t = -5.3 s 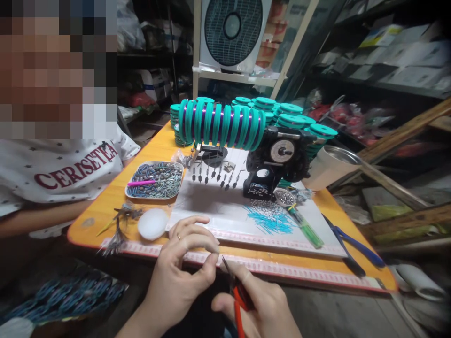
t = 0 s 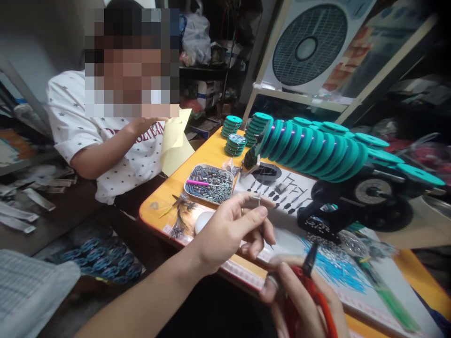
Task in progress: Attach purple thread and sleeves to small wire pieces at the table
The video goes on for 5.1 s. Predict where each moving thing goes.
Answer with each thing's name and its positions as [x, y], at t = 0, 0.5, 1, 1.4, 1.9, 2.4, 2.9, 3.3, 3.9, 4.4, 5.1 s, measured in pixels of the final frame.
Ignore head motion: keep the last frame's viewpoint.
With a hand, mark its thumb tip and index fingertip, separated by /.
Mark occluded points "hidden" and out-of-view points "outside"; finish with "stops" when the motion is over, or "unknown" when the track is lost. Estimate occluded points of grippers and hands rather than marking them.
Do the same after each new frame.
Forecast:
red-handled scissors: [310, 284] outside outside outside outside [303, 322] [294, 320] [289, 303] [289, 302] [287, 308] [284, 306]
thread with dark weight and sleeves: hidden [277, 232] [262, 226] [268, 227] [260, 204] [255, 199] [253, 196] [257, 200] [261, 200] [255, 200] [253, 200]
left hand: [273, 206]/[272, 208] [336, 337]/outside outside [310, 335]/outside [275, 265]/[281, 271] [275, 256]/[277, 264] [279, 258]/[283, 263] [266, 248]/[270, 255] [266, 251]/[269, 257] [264, 250]/[271, 257] [261, 251]/[265, 257]

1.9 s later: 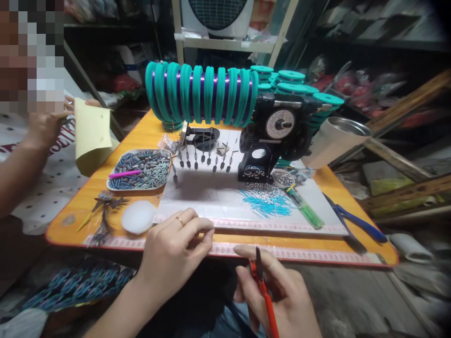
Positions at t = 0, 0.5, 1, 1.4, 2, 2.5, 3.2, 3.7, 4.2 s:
red-handled scissors: [263, 286] [231, 268] [230, 267] [227, 254] [226, 253] [225, 259] [224, 258] [234, 288] [220, 293]
left hand: [208, 228]/[213, 232] [212, 219]/[214, 225] [214, 220]/[219, 222] [200, 216]/[205, 221] [200, 218]/[204, 223] [199, 218]/[206, 222] [199, 220]/[202, 224] [193, 230]/[199, 237] [188, 248]/[195, 255]
right hand: [239, 265]/[235, 250] [243, 272]/[228, 221] [242, 272]/[227, 218] [228, 259]/[217, 227] [226, 258]/[220, 226] [235, 264]/[218, 226] [237, 266]/[218, 232] [207, 305]/[219, 273] [194, 303]/[205, 274]

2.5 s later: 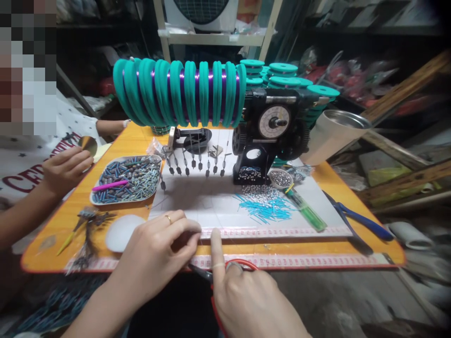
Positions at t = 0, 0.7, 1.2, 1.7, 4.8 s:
red-handled scissors: [222, 275] [221, 273] [233, 311] [217, 321] [225, 292]
thread with dark weight and sleeves: [163, 184] [163, 184] [157, 187] [155, 194] [180, 179]
left hand: [192, 231]/[200, 235] [192, 232]/[196, 237] [185, 247]/[190, 257] [179, 270]/[185, 281] [162, 246]/[176, 244]
right hand: [234, 279]/[213, 237] [236, 281]/[214, 244] [204, 334]/[216, 293] outside/[200, 296] [234, 282]/[203, 254]

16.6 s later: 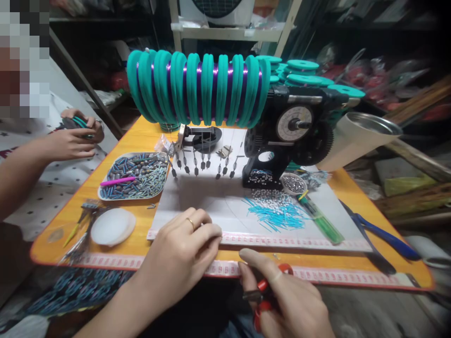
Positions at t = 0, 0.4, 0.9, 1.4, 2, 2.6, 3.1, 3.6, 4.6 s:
red-handled scissors: [264, 293] [251, 281] [236, 281] [238, 265] [240, 266] [242, 266] [243, 267] [249, 308] [209, 334]
thread with dark weight and sleeves: [174, 173] [175, 172] [174, 171] [176, 171] [177, 173] [176, 174] [177, 175] [172, 177] [164, 195]
left hand: [213, 233]/[220, 240] [215, 232]/[222, 239] [205, 233]/[217, 229] [197, 232]/[205, 238] [200, 232]/[207, 236] [197, 232]/[202, 240] [198, 232]/[203, 241] [191, 238]/[197, 247] [174, 285]/[180, 301]
right hand: [250, 269]/[244, 253] [251, 268]/[234, 238] [253, 278]/[229, 235] [223, 271]/[220, 241] [230, 274]/[222, 241] [236, 275]/[222, 247] [238, 279]/[221, 241] [222, 306]/[228, 282] outside/[190, 317]

